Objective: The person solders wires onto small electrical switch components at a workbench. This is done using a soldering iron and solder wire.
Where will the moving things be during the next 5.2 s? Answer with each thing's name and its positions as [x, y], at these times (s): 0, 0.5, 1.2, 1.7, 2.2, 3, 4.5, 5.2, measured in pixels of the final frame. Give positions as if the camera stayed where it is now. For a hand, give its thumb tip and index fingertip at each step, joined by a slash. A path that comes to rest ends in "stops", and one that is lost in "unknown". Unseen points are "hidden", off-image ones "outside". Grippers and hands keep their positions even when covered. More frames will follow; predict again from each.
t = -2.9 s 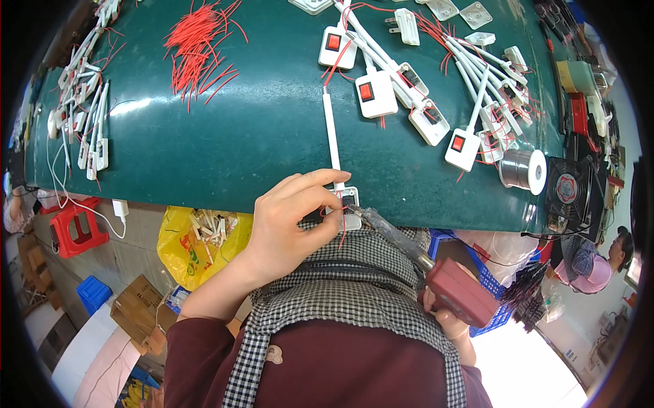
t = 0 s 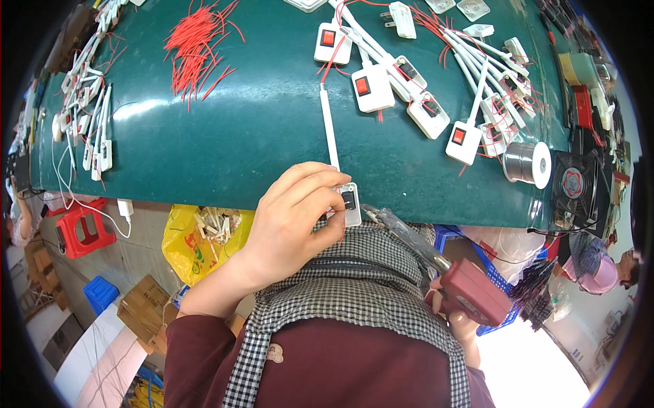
red soldering gun: [465, 286] [459, 279] [466, 282] [546, 285] [568, 270] [562, 305] [419, 201] [490, 276]
white switch housing with stem: [347, 204] [346, 205] [344, 204] [338, 203] [399, 182] [482, 125] stops
white switch housing with stem: [428, 114] [428, 114] [428, 114] [428, 114] [428, 114] [413, 145] [405, 180] [412, 194]
short red wire: hidden hidden hidden [304, 210] [352, 195] hidden hidden hidden
left hand: [331, 213]/[333, 210] [329, 213]/[332, 210] [331, 215]/[329, 209] [299, 182]/[320, 172] [355, 146]/[380, 136] [390, 151]/[420, 131] [388, 212]/[396, 203] [390, 208]/[395, 205]
right hand: [448, 325]/[461, 259] [451, 313]/[435, 269] [450, 321]/[448, 260] [525, 307]/[531, 259] [562, 272]/[567, 270] [549, 311]/[560, 294] [389, 209]/[454, 203] [440, 282]/[470, 259]

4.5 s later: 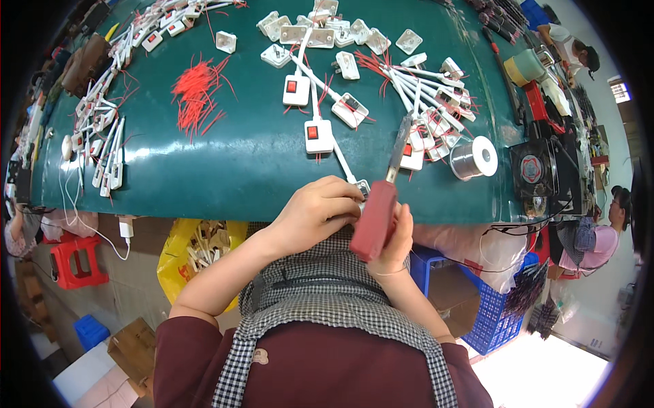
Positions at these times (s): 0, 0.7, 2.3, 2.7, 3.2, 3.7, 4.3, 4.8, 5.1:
red soldering gun: [377, 209] [456, 262] [455, 295] [465, 278] [462, 277] [461, 282] [451, 292] [447, 298] [462, 284]
white switch housing with stem: [360, 191] [368, 202] [364, 206] stops
short red wire: hidden hidden hidden hidden [211, 118] [217, 111] [351, 208] stops
left hand: [350, 220]/[355, 211] [351, 216]/[354, 213] [347, 211]/[351, 201] [357, 209]/[357, 201] [207, 119]/[202, 119] [215, 115]/[212, 112] [352, 215]/[349, 207] stops
right hand: [355, 223]/[404, 201] [409, 277]/[432, 250] [421, 326]/[438, 283] [443, 307]/[444, 274] [446, 305]/[440, 274] [442, 309]/[435, 272] [427, 319]/[439, 279] [416, 323]/[432, 283] [442, 312]/[438, 276]

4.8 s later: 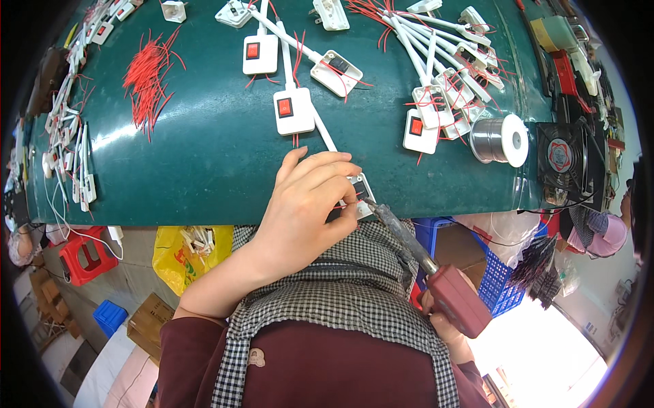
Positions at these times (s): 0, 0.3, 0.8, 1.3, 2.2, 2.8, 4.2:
red soldering gun: [452, 292] [469, 286] [505, 273] [500, 276] [460, 291] [449, 288] [460, 279]
white switch housing with stem: [360, 196] [360, 196] [405, 170] stops
white switch housing with stem: [293, 111] [293, 111] [293, 111] [293, 153] [328, 204] [335, 204] [343, 201]
short red wire: [342, 207] [343, 207] [388, 184] [385, 194] stops
left hand: [343, 205]/[342, 205] [344, 204]/[344, 202] [392, 190]/[391, 171] [296, 161]/[296, 120] [322, 205]/[324, 198] [315, 211]/[314, 208] [177, 116]/[171, 107]
right hand: [416, 315]/[438, 273] [443, 320]/[444, 269] [480, 300]/[483, 249] [475, 307]/[479, 256] [433, 327]/[430, 278] [415, 322]/[435, 267] [439, 320]/[444, 258]

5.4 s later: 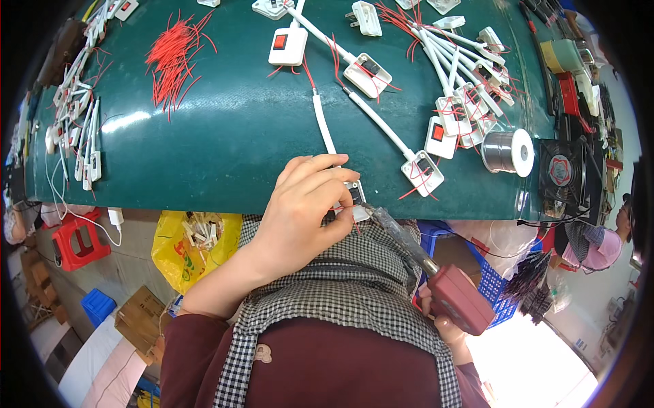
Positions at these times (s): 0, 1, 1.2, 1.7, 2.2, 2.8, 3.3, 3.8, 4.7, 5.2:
red soldering gun: [454, 291] [465, 285] [474, 280] [498, 276] [497, 281] [496, 280] [471, 274] [457, 270] [447, 266] [457, 262]
white switch housing with stem: [353, 202] [352, 201] [351, 201] [395, 182] stops
white switch housing with stem: [367, 75] [367, 75] [367, 75] [373, 77] [358, 96] [322, 178] [327, 174] [332, 175] stops
short red wire: [339, 208] [335, 209] [333, 211] [372, 198] stops
left hand: [342, 208]/[341, 206] [342, 209]/[338, 209] [342, 209]/[345, 202] [352, 80]/[376, 59] [332, 111]/[369, 88] [313, 204]/[321, 195] [306, 172]/[308, 164] [312, 178]/[314, 173] unknown
right hand: [429, 322]/[442, 269] [448, 325]/[440, 267] [454, 319]/[445, 264] [481, 307]/[480, 257] [478, 309]/[478, 263] [477, 315]/[476, 258] [454, 316]/[442, 258] [426, 308]/[437, 246] [414, 302]/[431, 247] [430, 305]/[433, 239]

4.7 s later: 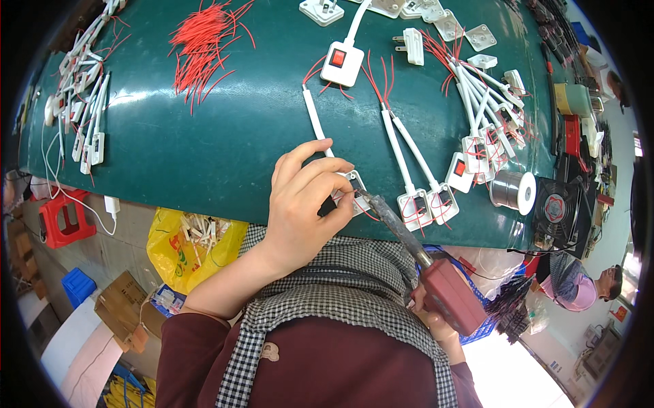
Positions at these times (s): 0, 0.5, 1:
red soldering gun: [447, 287] [458, 284] [464, 286]
right hand: [414, 317]/[433, 268] [432, 322]/[436, 261] [446, 321]/[447, 262]

